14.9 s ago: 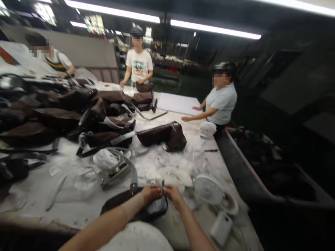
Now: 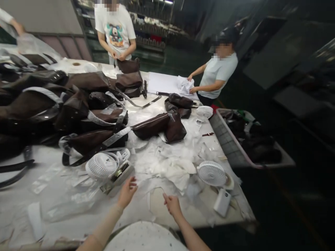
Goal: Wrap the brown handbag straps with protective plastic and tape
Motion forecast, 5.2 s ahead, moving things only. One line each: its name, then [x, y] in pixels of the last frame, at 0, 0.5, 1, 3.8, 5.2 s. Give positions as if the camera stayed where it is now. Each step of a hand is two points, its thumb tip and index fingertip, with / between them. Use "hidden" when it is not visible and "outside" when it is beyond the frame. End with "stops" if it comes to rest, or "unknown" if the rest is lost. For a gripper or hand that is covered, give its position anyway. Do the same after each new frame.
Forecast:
brown handbag with strap: [152, 127] [155, 126] [154, 125] hidden [131, 210]
left hand: [136, 182]/[134, 175] [134, 137]/[130, 128] [134, 127]/[132, 125] unknown

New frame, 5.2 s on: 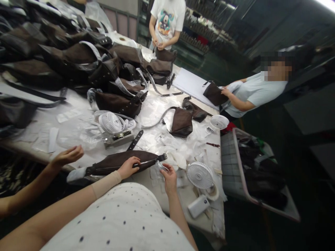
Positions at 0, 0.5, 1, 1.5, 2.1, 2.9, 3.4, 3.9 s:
brown handbag with strap: [120, 162] [117, 162] [119, 162] [119, 162] [126, 163] [120, 165] [135, 152] [120, 163]
clear plastic strap sleeve: [163, 167] [162, 162] [164, 161] [159, 155] [161, 162] [162, 160] [155, 161] [147, 163]
left hand: [139, 167]/[141, 166] [157, 161]/[155, 158] [160, 158]/[157, 159] [157, 159]/[155, 159] [150, 163]/[147, 164] [138, 162]/[137, 163] unknown
right hand: [162, 169]/[165, 164] [167, 161]/[168, 160] [171, 161]/[169, 161] [161, 158]/[162, 156] [182, 138]/[181, 137] [165, 157]/[166, 155] [167, 127]/[166, 128] [158, 157]/[160, 155]

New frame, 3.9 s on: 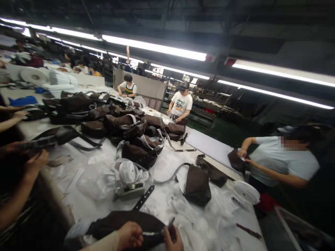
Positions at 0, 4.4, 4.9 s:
brown handbag with strap: [123, 224] [161, 234] [162, 237]
clear plastic strap sleeve: [153, 234] [167, 213] [187, 219]
right hand: [167, 228]/[170, 224] [217, 188]/[212, 188] [272, 201]/[268, 205]

